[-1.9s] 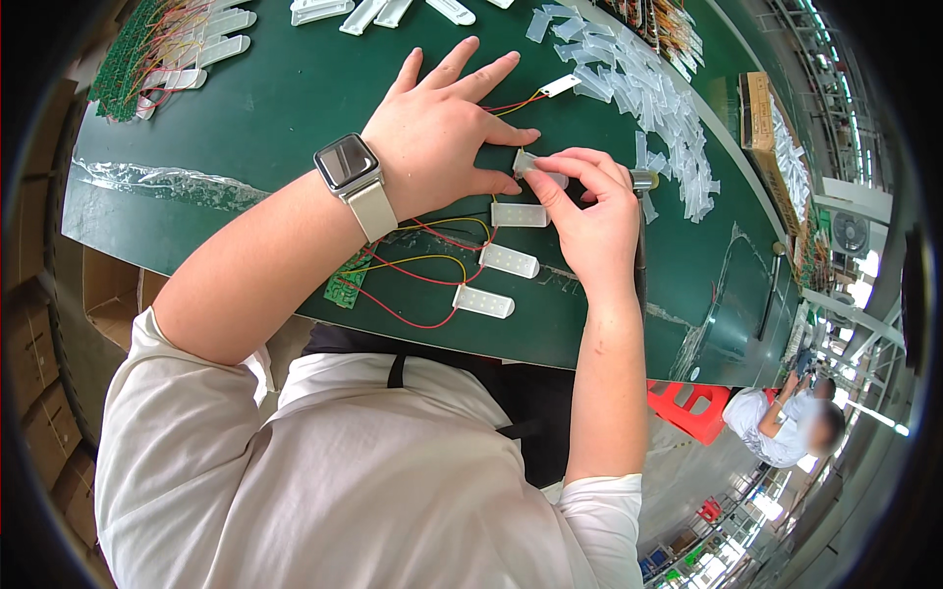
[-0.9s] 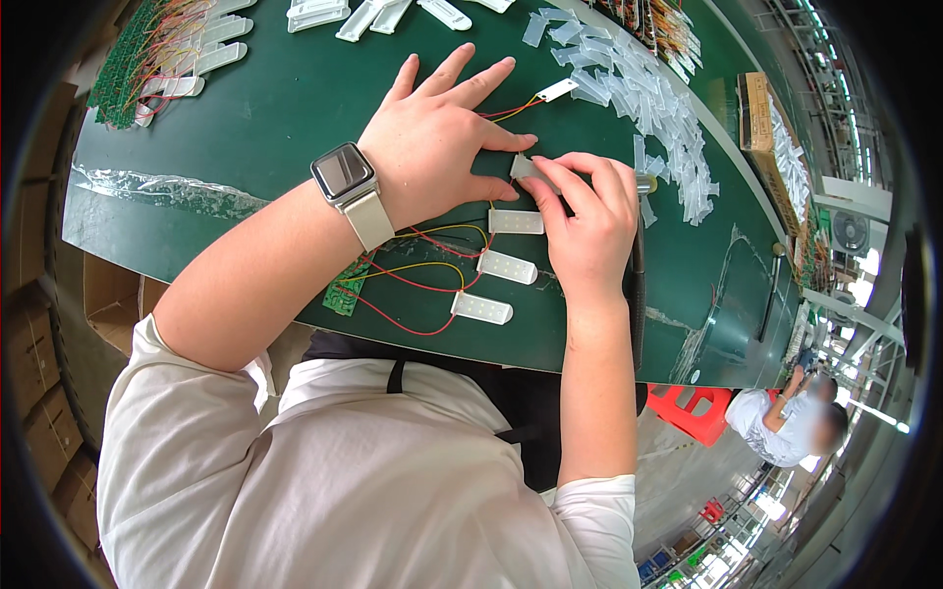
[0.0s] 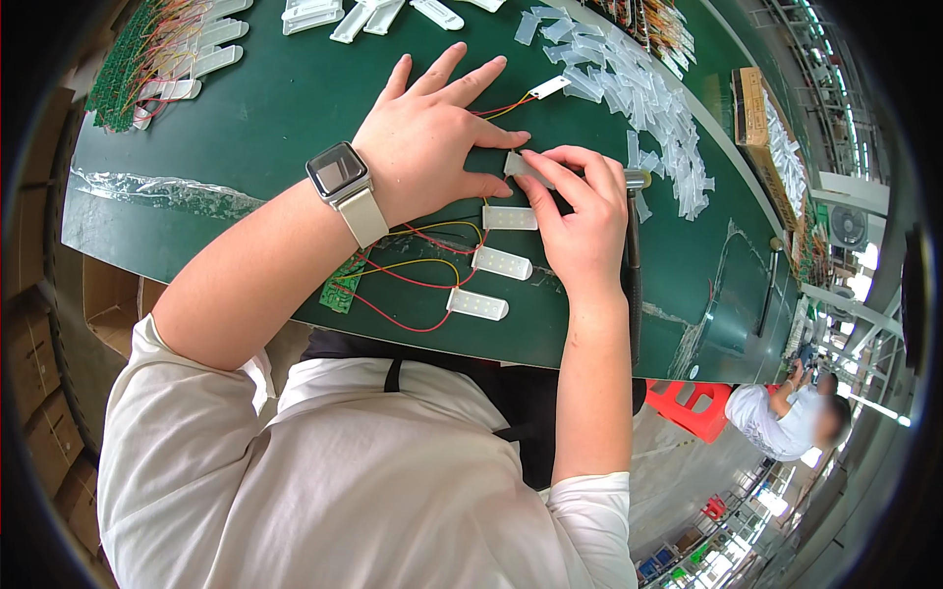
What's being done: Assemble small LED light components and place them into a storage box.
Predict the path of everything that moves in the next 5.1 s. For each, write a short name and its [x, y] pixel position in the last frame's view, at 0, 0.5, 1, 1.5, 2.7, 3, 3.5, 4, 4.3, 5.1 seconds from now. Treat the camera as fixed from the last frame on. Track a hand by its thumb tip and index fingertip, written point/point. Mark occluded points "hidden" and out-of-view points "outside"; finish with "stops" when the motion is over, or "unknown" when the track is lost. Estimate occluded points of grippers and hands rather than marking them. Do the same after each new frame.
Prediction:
small mallet with dark handle: [635, 243] [637, 238] [604, 218] [582, 226] [668, 272] [674, 285] stops
right hand: [525, 182]/[530, 156] [623, 258]/[645, 251] [581, 267]/[592, 244] [583, 273]/[590, 257] [674, 291]/[691, 277] [625, 282]/[649, 259] [615, 281]/[639, 257] [605, 286]/[632, 264] [606, 283]/[629, 265] [611, 287]/[624, 272]

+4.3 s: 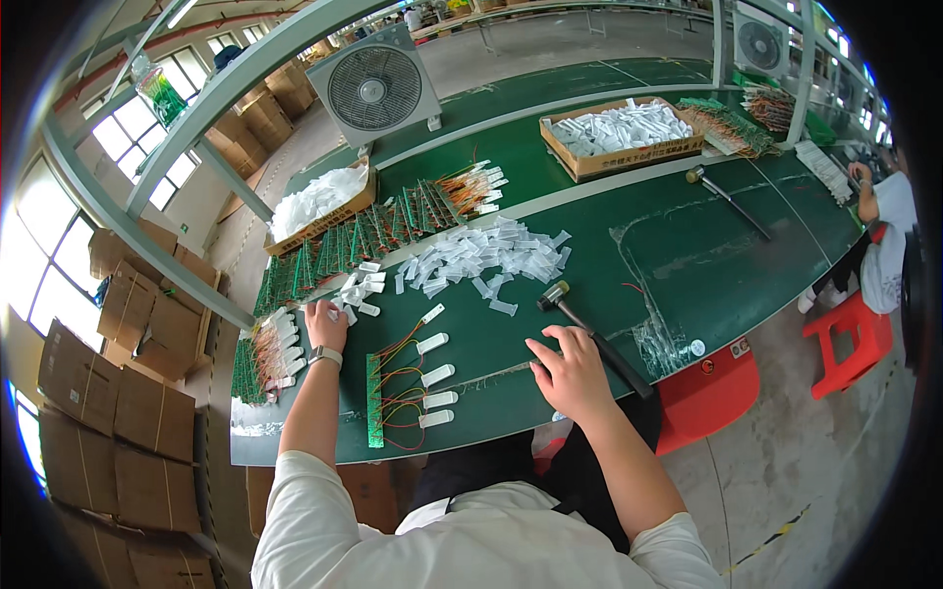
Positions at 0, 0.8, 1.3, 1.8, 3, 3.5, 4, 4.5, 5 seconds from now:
white plastic housing: hidden hidden [405, 325] [405, 325] [461, 295] [455, 288] stops
white plastic housing: hidden hidden hidden [406, 313] [389, 291] [449, 305] [460, 319] [453, 321] [451, 321]
left hand: [342, 309]/[331, 305] [323, 280]/[323, 287] [436, 261]/[434, 264] [401, 282]/[408, 282] [387, 296]/[383, 292] [389, 304]/[381, 290] [400, 341]/[395, 337] [399, 331]/[401, 325] [413, 342]/[417, 336]
right hand: [538, 365]/[533, 342] [541, 365]/[535, 349] [545, 361]/[539, 344] [545, 360]/[535, 344] [481, 297]/[469, 282] [455, 316]/[447, 299] [467, 325]/[459, 312] [461, 327]/[443, 296] [461, 329]/[447, 321]

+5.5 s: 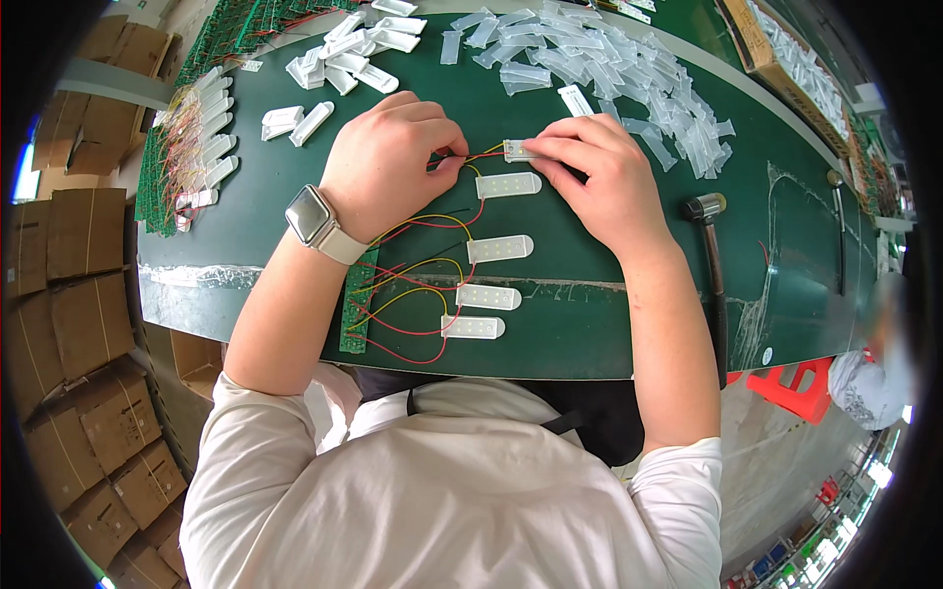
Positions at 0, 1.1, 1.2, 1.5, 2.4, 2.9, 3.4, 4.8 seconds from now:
left hand: [446, 159]/[451, 151] [483, 166]/[481, 147] [484, 166]/[483, 146] [481, 162]/[488, 134] [480, 169]/[486, 134] [485, 170]/[491, 131] [479, 163]/[494, 129] [484, 162]/[488, 120]
right hand: [539, 161]/[537, 149] [538, 160]/[537, 148] [538, 160]/[538, 148] [527, 160]/[529, 147] [521, 164]/[515, 148] [523, 162]/[516, 151] [525, 161]/[519, 153] [519, 156]/[512, 129]

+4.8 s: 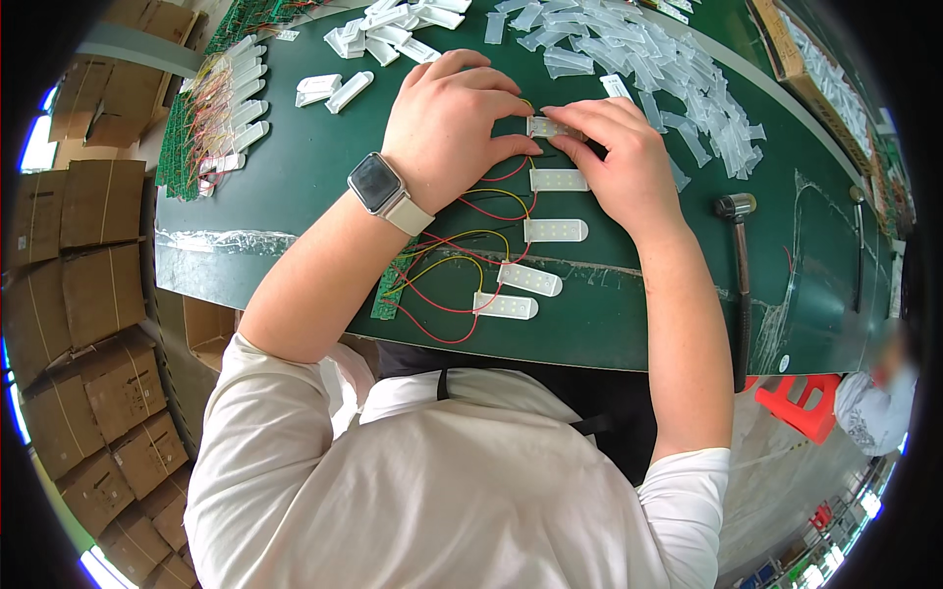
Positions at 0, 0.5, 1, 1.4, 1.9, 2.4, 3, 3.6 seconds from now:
white plastic housing: [614, 88] [614, 88] [614, 88] [614, 88] [618, 105] [555, 128] [610, 84] [595, 94]
right hand: [557, 139]/[553, 112] [555, 140]/[552, 108] [559, 141]/[556, 104] [644, 117]/[658, 93] [617, 115]/[633, 101] [569, 144]/[573, 120] [607, 108]/[625, 82] [641, 118]/[649, 84]

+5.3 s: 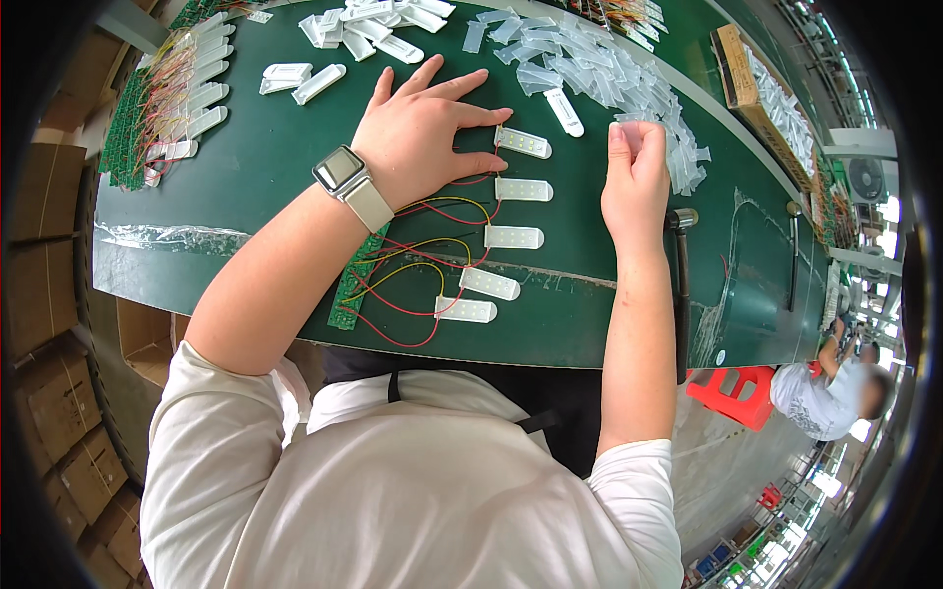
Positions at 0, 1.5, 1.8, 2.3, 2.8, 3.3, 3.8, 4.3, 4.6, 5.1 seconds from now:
translucent plastic cover: hidden hidden [585, 141] [579, 149] [603, 154] [553, 130] [524, 141] stops
right hand: [615, 126]/[629, 125] [623, 128]/[613, 117] [589, 136]/[584, 133] [581, 159]/[584, 143] [587, 155]/[600, 144] [536, 139]/[550, 121] [504, 155]/[517, 129] [505, 151]/[516, 127] [508, 148]/[517, 124] [511, 151]/[520, 120]

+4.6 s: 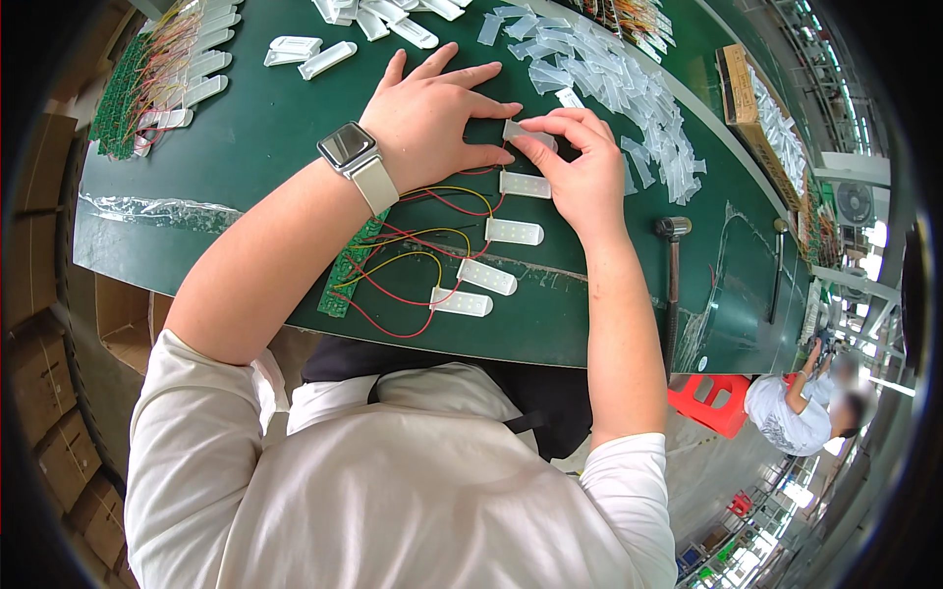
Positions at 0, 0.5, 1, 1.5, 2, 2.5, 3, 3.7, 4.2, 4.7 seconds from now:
small mallet with dark handle: [673, 278] [673, 278] [673, 278] [634, 239] [629, 161] [735, 265] [684, 410] [653, 285] [640, 174] [685, 247]
left hand: [498, 155]/[509, 111] [499, 157]/[512, 108] [502, 156]/[511, 108] [506, 157]/[518, 108] [510, 156]/[520, 105] [504, 158]/[516, 101] [492, 190]/[540, 125] [517, 135]/[522, 115] [483, 84]/[492, 50] [293, 190]/[308, 147]
right hand: [512, 143]/[523, 120] [515, 146]/[527, 116] [697, 246]/[711, 242] [628, 277]/[612, 275] [618, 220]/[607, 208] [704, 311]/[696, 272] [664, 428]/[668, 412] [642, 328]/[632, 299] [624, 245]/[623, 219] [662, 296]/[664, 265]

